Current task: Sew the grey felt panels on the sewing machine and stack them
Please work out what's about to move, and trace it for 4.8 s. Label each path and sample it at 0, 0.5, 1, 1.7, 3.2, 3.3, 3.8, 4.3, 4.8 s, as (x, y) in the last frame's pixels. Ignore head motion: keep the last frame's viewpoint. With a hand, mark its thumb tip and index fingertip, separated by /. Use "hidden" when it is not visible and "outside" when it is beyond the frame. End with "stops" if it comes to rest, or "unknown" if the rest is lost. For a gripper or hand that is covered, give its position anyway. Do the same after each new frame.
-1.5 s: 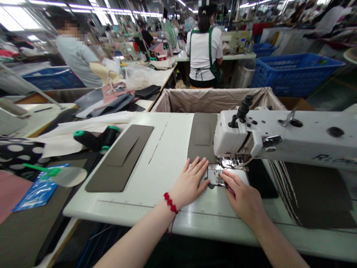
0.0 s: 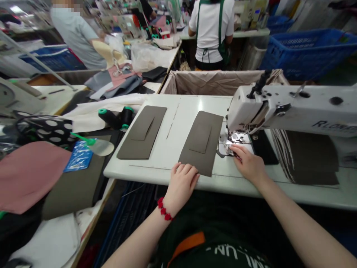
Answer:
grey felt panel with pocket: (201, 141) (200, 146) (200, 148) (209, 173) (190, 162) (190, 163) (188, 151) (187, 150) (187, 148)
small thread snips: (231, 154) (232, 155) (237, 161) (277, 218) (244, 185) (236, 183) (216, 173) (207, 178) (207, 177)
left hand: (199, 175)/(199, 175) (209, 178)/(209, 176) (209, 169)/(205, 152) (223, 187)/(225, 172) (194, 166)/(193, 153) (192, 171)/(194, 155) (191, 170)/(194, 157) (192, 183)/(193, 166) (194, 180)/(194, 164)
right hand: (237, 157)/(231, 148) (238, 157)/(231, 148) (242, 165)/(234, 155) (270, 214)/(263, 211) (238, 189)/(240, 189) (230, 185)/(234, 188) (211, 175)/(211, 176) (204, 180)/(200, 179) (206, 179)/(202, 178)

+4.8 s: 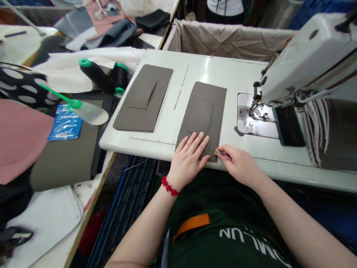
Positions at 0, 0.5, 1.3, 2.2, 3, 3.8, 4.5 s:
small thread snips: (224, 154) (224, 154) (227, 154) (224, 156) (222, 154) (227, 146) (225, 144)
right hand: (222, 157)/(217, 155) (220, 155)/(219, 158) (221, 156)/(220, 159) (221, 157)/(218, 157) (218, 158)/(220, 158) (221, 150)/(219, 147) (221, 149)/(219, 146)

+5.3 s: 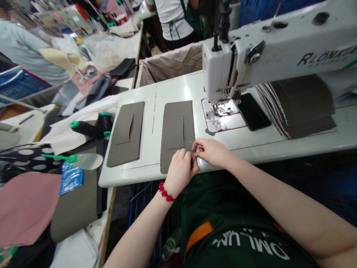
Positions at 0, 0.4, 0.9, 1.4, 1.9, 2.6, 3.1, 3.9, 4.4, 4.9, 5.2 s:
grey felt panel with pocket: (177, 135) (177, 135) (178, 134) (177, 135) (178, 133) (177, 134) (177, 134) (178, 135) (176, 135) (120, 133) (124, 132)
small thread snips: (198, 147) (198, 147) (198, 147) (198, 148) (199, 148) (200, 148) (200, 149) (209, 151) (202, 158) (204, 157) (206, 154)
left hand: (194, 161)/(193, 163) (193, 163)/(194, 163) (193, 164)/(194, 163) (194, 162)/(194, 163) (192, 166)/(193, 167) (185, 174)/(182, 170) (180, 182)/(179, 178) (168, 146)/(157, 144) (166, 130)/(166, 134) (115, 128)/(113, 129) (118, 129)/(112, 128)
right hand: (197, 154)/(195, 151) (198, 154)/(195, 151) (197, 154)/(195, 151) (198, 153)/(195, 151) (197, 154)/(196, 151) (196, 155)/(195, 152) (196, 155)/(195, 152) (204, 155)/(203, 151) (203, 160)/(197, 149) (209, 158)/(199, 150) (208, 157)/(200, 152)

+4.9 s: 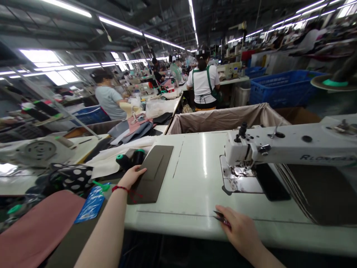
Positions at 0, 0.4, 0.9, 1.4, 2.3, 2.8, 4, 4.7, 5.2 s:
grey felt panel with pocket: (324, 190) (324, 190) (335, 188) (261, 245) (229, 218) (229, 214) (227, 208) (224, 189) (220, 171)
small thread snips: (222, 218) (225, 216) (317, 213) (284, 206) (240, 196) stops
left hand: (150, 168)/(147, 167) (152, 168)/(147, 166) (223, 200)/(226, 205) (252, 224)/(239, 187) (230, 204)/(232, 184) (232, 206)/(232, 182) (227, 197)/(233, 187) unknown
right hand: (227, 221)/(217, 208) (227, 221)/(219, 212) (324, 211)/(318, 194) unknown

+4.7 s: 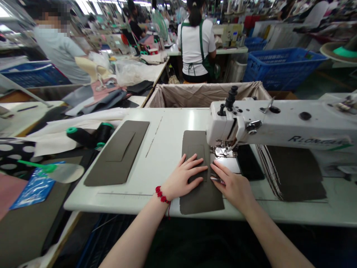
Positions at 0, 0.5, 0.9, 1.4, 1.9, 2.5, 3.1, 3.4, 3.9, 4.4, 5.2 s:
grey felt panel with pocket: (200, 171) (198, 152) (197, 143) (195, 132) (196, 129) (195, 129) (196, 131) (175, 182) (183, 202) (189, 199) (186, 198)
small thread snips: (216, 179) (216, 180) (216, 179) (217, 178) (218, 179) (218, 179) (216, 177) (226, 185) (248, 230) (243, 223) (245, 235)
right hand: (216, 179)/(212, 166) (215, 179)/(212, 166) (216, 179)/(212, 166) (219, 180)/(213, 166) (219, 180)/(213, 167) (219, 180)/(213, 167) (219, 180)/(213, 167) (227, 189)/(221, 180) (248, 236)/(244, 239) (243, 231)/(241, 233) (245, 235)/(241, 211)

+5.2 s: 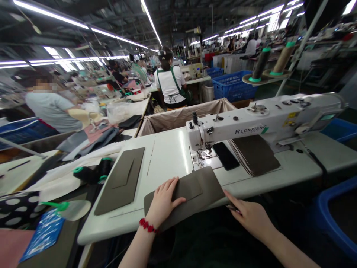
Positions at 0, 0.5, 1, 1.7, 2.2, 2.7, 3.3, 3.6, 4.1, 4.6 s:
grey felt panel with pocket: (185, 194) (180, 199) (125, 179) (123, 175) stops
grey felt panel with pocket: (257, 153) (257, 153) (257, 153) (255, 152) (239, 165) (188, 205) (194, 199) (197, 197) stops
small thread snips: (233, 208) (233, 207) (250, 213) (248, 211) (246, 209) (213, 184) (205, 175) stops
left hand: (183, 198)/(179, 179) (185, 197)/(176, 181) (125, 170)/(120, 169) (140, 173)/(131, 163) (195, 176)/(200, 171) (181, 195)/(177, 178) (198, 186)/(197, 168) (199, 182)/(200, 165) stops
right hand: (234, 209)/(226, 192) (233, 208)/(229, 192) (244, 210)/(239, 197) (248, 167)/(254, 152) (246, 204)/(236, 195) (212, 185)/(203, 179) (208, 173)/(202, 167) (209, 171)/(202, 163) stops

